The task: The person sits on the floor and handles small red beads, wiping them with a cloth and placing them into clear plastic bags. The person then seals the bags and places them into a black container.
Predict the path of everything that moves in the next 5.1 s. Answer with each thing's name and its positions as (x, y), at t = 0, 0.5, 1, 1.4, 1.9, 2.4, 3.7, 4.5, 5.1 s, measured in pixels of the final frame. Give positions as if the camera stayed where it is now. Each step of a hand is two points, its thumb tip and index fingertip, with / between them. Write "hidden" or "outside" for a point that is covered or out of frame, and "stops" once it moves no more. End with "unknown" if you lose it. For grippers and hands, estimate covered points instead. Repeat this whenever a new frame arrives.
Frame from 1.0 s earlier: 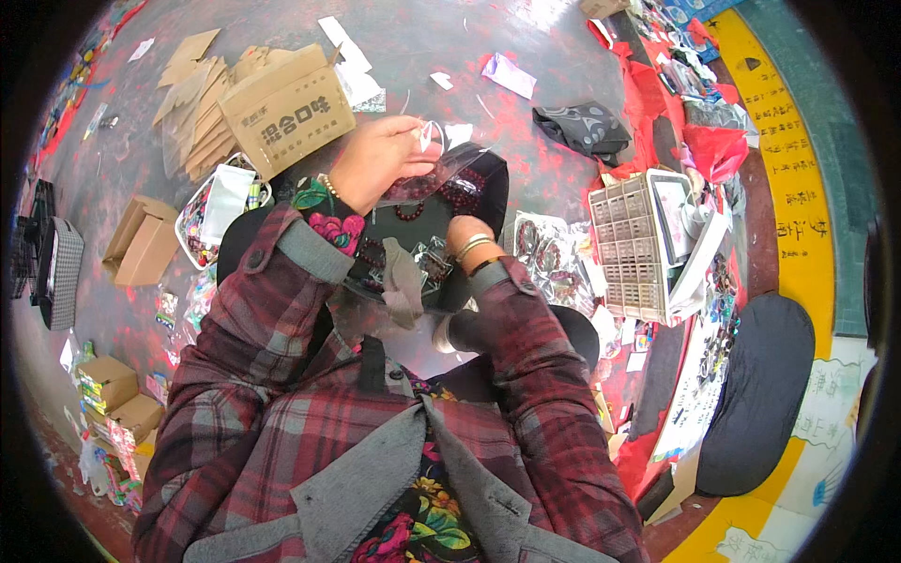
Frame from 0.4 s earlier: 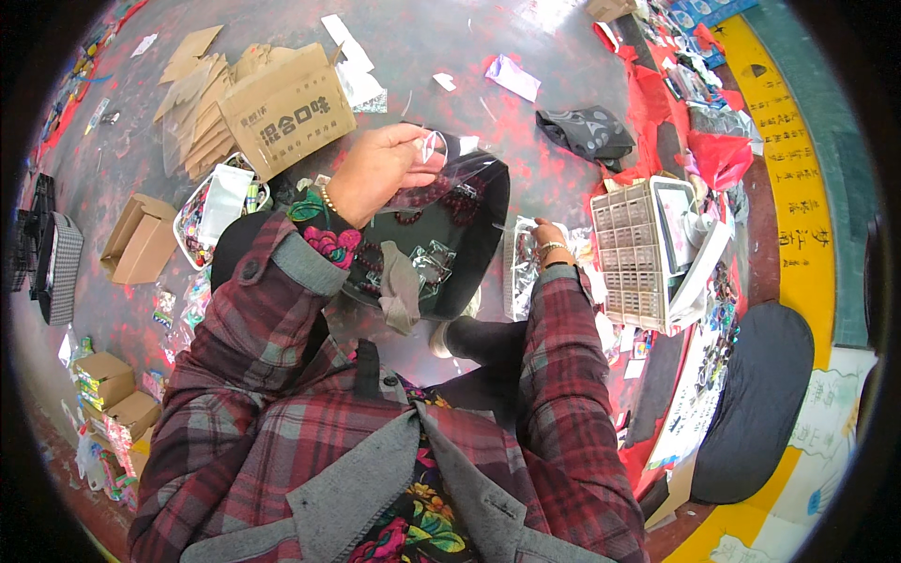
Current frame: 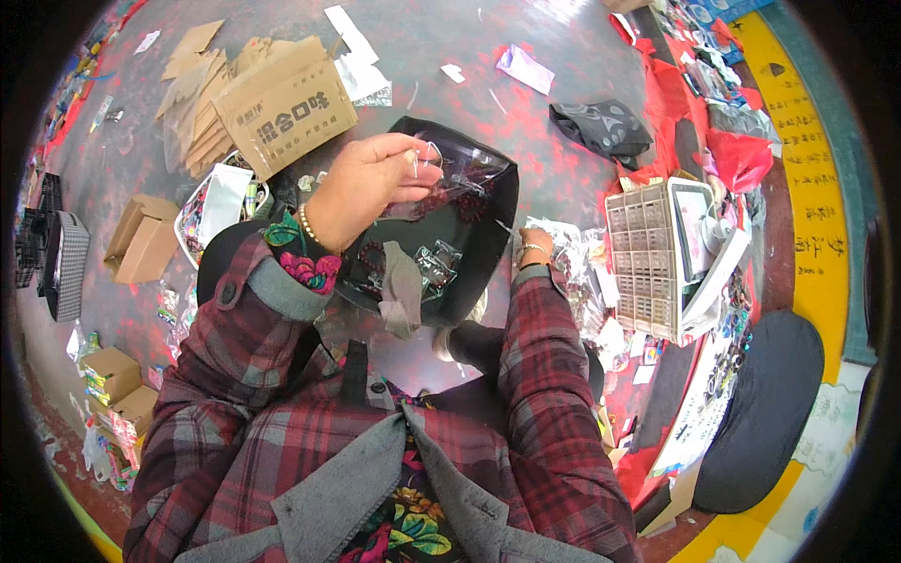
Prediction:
clear plastic bag with red bead bracelet: (453, 176) (457, 173) (461, 175) (449, 180) (451, 226) (458, 225) (452, 222) (456, 203) (464, 218)
left hand: (412, 153)/(431, 153) (415, 153)/(431, 154) (412, 152)/(431, 153) (419, 152)/(436, 152) (424, 156)/(457, 158) (443, 169)/(463, 164) (419, 152)/(442, 157) (437, 163)/(455, 148) (453, 185)/(467, 178)
right hand: (516, 228)/(525, 234) (497, 215)/(497, 221) (548, 191)/(548, 195) (621, 157)/(599, 148) (520, 196)/(515, 164) (523, 190)/(514, 175) (541, 215)/(521, 212) (566, 189)/(566, 159) (508, 211)/(517, 207)

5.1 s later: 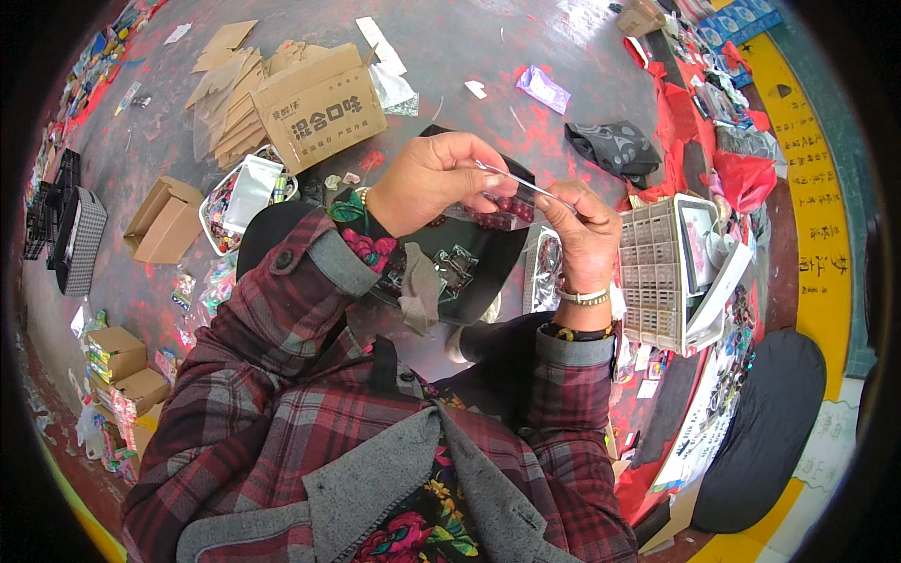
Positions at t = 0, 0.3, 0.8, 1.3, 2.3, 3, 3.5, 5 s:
clear plastic bag with red bead bracelet: (500, 205) (495, 207) (500, 210) (492, 228) (511, 227) (492, 227) (491, 218) (537, 225)
left hand: (494, 174)/(505, 170) (487, 164)/(498, 166) (496, 200)/(509, 167) (486, 207)/(488, 201) (497, 170)/(515, 181) (495, 179)/(505, 191) (487, 155)/(498, 182) (468, 137)/(489, 141)
right hand: (537, 204)/(544, 200) (548, 206)/(553, 205) (529, 208)/(533, 203) (517, 217)/(525, 213) (576, 193)/(556, 201) (529, 195)/(527, 187) (561, 190)/(547, 191) (616, 189)/(592, 195)

